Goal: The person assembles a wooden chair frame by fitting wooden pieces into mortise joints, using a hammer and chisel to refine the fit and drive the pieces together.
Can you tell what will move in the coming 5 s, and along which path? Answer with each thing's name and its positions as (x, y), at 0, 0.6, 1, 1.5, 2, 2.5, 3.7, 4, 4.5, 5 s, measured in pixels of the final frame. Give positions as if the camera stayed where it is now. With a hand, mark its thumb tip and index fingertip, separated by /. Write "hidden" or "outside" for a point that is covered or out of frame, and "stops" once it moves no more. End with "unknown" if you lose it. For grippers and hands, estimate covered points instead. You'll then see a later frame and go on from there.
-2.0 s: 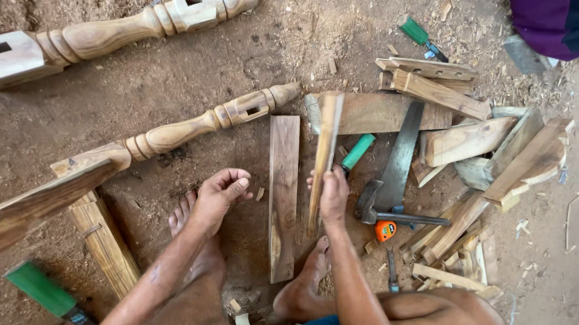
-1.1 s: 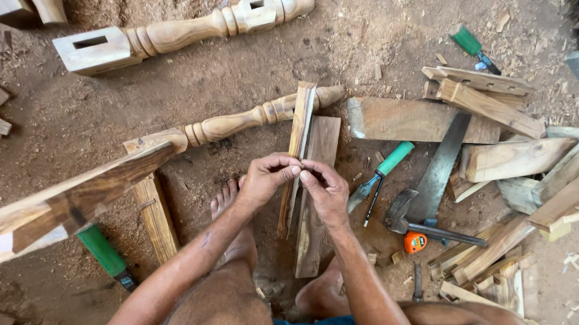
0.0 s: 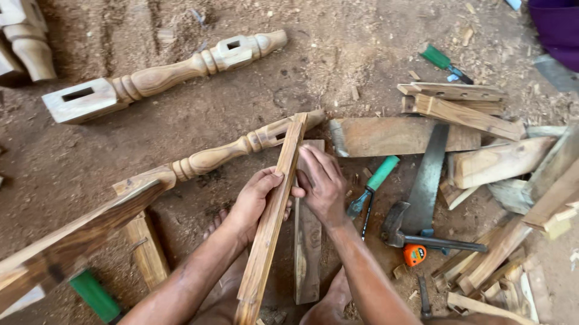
narrow wooden rail with tenon ends: (271, 217) (318, 67) (286, 68) (282, 79) (314, 119) (319, 117) (346, 129) (325, 120) (340, 119) (337, 129)
left hand: (278, 174)/(286, 173) (309, 124)/(307, 97) (307, 114)/(303, 91) (314, 123)/(308, 105) (320, 141)/(320, 123) (322, 140)/(321, 117) (324, 140)/(334, 109) (314, 137)/(310, 114) (369, 136)/(357, 113) (365, 135)/(353, 128)
right hand: (298, 170)/(304, 151) (304, 137)/(301, 116) (328, 145)/(332, 129) (318, 142)/(320, 134) (301, 137)/(304, 131) (296, 143)/(298, 132) (302, 140)/(304, 132) (303, 138)/(304, 128) (296, 133)/(299, 132) (291, 118)/(294, 127)

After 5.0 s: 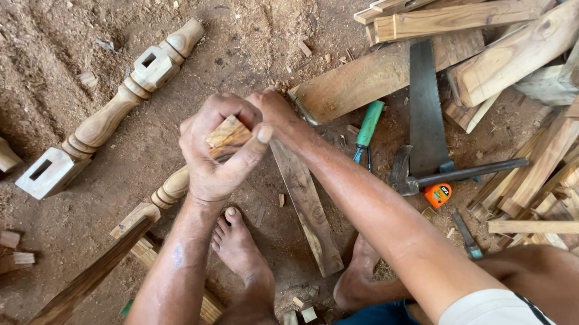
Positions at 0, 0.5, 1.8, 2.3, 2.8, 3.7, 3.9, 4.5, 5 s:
narrow wooden rail with tenon ends: (229, 137) (203, 141) (206, 157) (206, 153) (212, 159) (206, 159) (234, 147) (71, 171) (86, 165)
wide chisel with green handle and blue neck: (363, 143) (363, 143) (358, 129) (267, 153) (271, 137) (241, 110) (215, 99) (237, 109) (244, 109)
left hand: (267, 131)/(252, 127) (251, 120)/(236, 124) (252, 133)/(234, 134) (250, 130)/(232, 132) (254, 135)/(236, 138) (255, 125)/(241, 131) (259, 127)/(250, 133) (47, 143)/(41, 152) (166, 149)/(146, 139)
right hand: (235, 110)/(244, 117) (350, 139)/(349, 132) (358, 145)/(356, 126) (265, 178)/(265, 148) (267, 155)/(270, 136) (233, 127)/(244, 108) (238, 129)/(244, 109) (245, 121)/(248, 111) (255, 128)/(261, 115)

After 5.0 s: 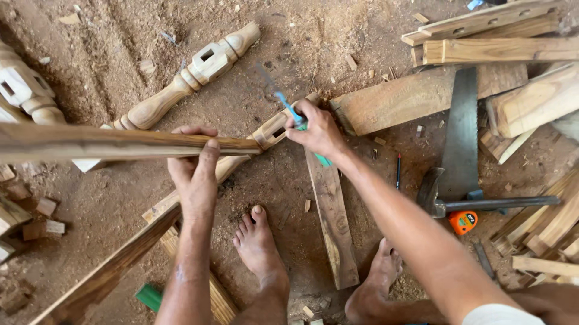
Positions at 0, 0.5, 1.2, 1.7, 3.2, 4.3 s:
narrow wooden rail with tenon ends: (145, 144) (217, 154) (307, 131) (263, 123) (306, 137) (289, 119)
wide chisel with green handle and blue neck: (291, 112) (304, 156) stops
turned wooden leg with attached plank: (228, 164) (228, 164) (213, 170) (181, 183) (194, 169) (184, 178)
left hand: (214, 140)/(199, 128) (252, 169)/(250, 164) (219, 187)/(198, 165) (192, 204)/(186, 175) (200, 184)/(190, 155) (225, 134)/(224, 131)
right hand: (290, 132)/(298, 121) (295, 179)/(307, 159) (303, 174)/(307, 164) (299, 184)/(301, 179) (311, 173)/(310, 169) (300, 170)/(305, 160)

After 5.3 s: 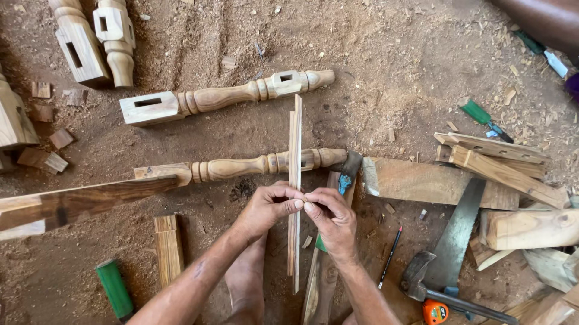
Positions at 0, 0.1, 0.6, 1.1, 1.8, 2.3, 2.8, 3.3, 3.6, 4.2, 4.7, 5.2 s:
narrow wooden rail with tenon ends: (295, 191) (295, 195) (294, 187) (290, 206) (277, 215) (263, 196) (306, 141) (334, 205) (331, 194) (329, 193) (316, 196) (308, 178)
left hand: (301, 204)/(305, 199) (301, 206)/(305, 201) (296, 204)/(288, 155) (289, 181)/(302, 153) (301, 195)/(306, 169) (295, 173)/(303, 166) (286, 138)/(296, 125) (298, 157)/(315, 141) (300, 160)/(315, 139) (295, 166)/(311, 142) (296, 165)/(307, 142) (297, 169)/(311, 157)
right hand: (307, 208)/(307, 197) (308, 210)/(308, 200) (331, 198)/(330, 192) (330, 186)/(334, 165) (327, 179)/(342, 155) (306, 179)/(320, 159) (295, 231)/(288, 218) (363, 226)/(318, 230) (382, 216)/(331, 243) (379, 214)/(330, 242) (346, 229)/(319, 237) (367, 228)/(369, 221)

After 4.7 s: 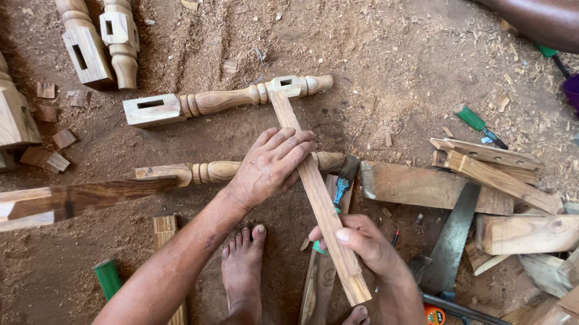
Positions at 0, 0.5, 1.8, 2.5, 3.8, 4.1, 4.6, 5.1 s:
narrow wooden rail with tenon ends: (319, 197) (311, 180) (284, 176) (276, 181) (281, 186) (279, 180) (279, 177) (341, 165)
left hand: (300, 167)/(311, 144) (301, 171)/(315, 159) (324, 178)/(324, 169) (317, 178)/(315, 166) (323, 184)/(317, 165) (318, 183)/(318, 169) (315, 183)/(318, 169) (367, 189)/(356, 160)
right hand: (348, 229)/(322, 237) (369, 228)/(371, 222) (327, 175)/(328, 169) (317, 170)/(318, 167) (308, 169)/(306, 167) (306, 170)/(304, 168) (306, 172)/(305, 169) (306, 175)/(307, 175)

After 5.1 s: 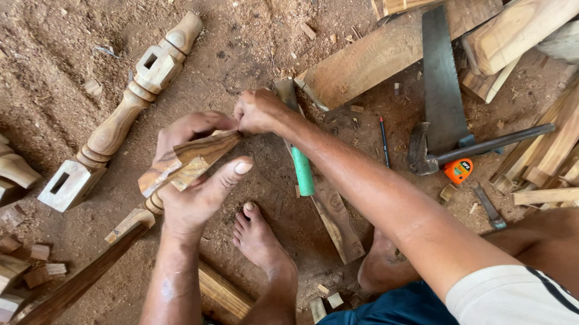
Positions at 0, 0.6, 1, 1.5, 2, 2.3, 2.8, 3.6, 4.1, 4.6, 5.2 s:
narrow wooden rail with tenon ends: (190, 161) (169, 160) (168, 166) (172, 163) (174, 166) (174, 167) (171, 166) (168, 162) (169, 163) (166, 163) (212, 145)
wide chisel with green handle and blue neck: (296, 148) (296, 148) (276, 145) (261, 155) (263, 157) (263, 158) (260, 154) (260, 147) (260, 149) (294, 118) (297, 125)
left hand: (242, 163)/(213, 131) (229, 139)/(212, 141) (227, 138)/(207, 141) (230, 137)/(211, 141) (231, 138)/(213, 142) (230, 140)/(213, 142) (229, 139)/(211, 143) (227, 138)/(207, 139) (227, 138)/(207, 141) (225, 152)/(204, 144) (246, 150)/(230, 131)
right hand: (242, 129)/(243, 128) (281, 161)/(299, 134) (284, 172)/(296, 147) (273, 179)/(271, 156) (272, 179)/(270, 157) (275, 175)/(271, 155) (270, 175)/(269, 153) (269, 166)/(264, 144) (267, 170)/(264, 147) (295, 152)/(304, 127) (305, 133)/(311, 107)

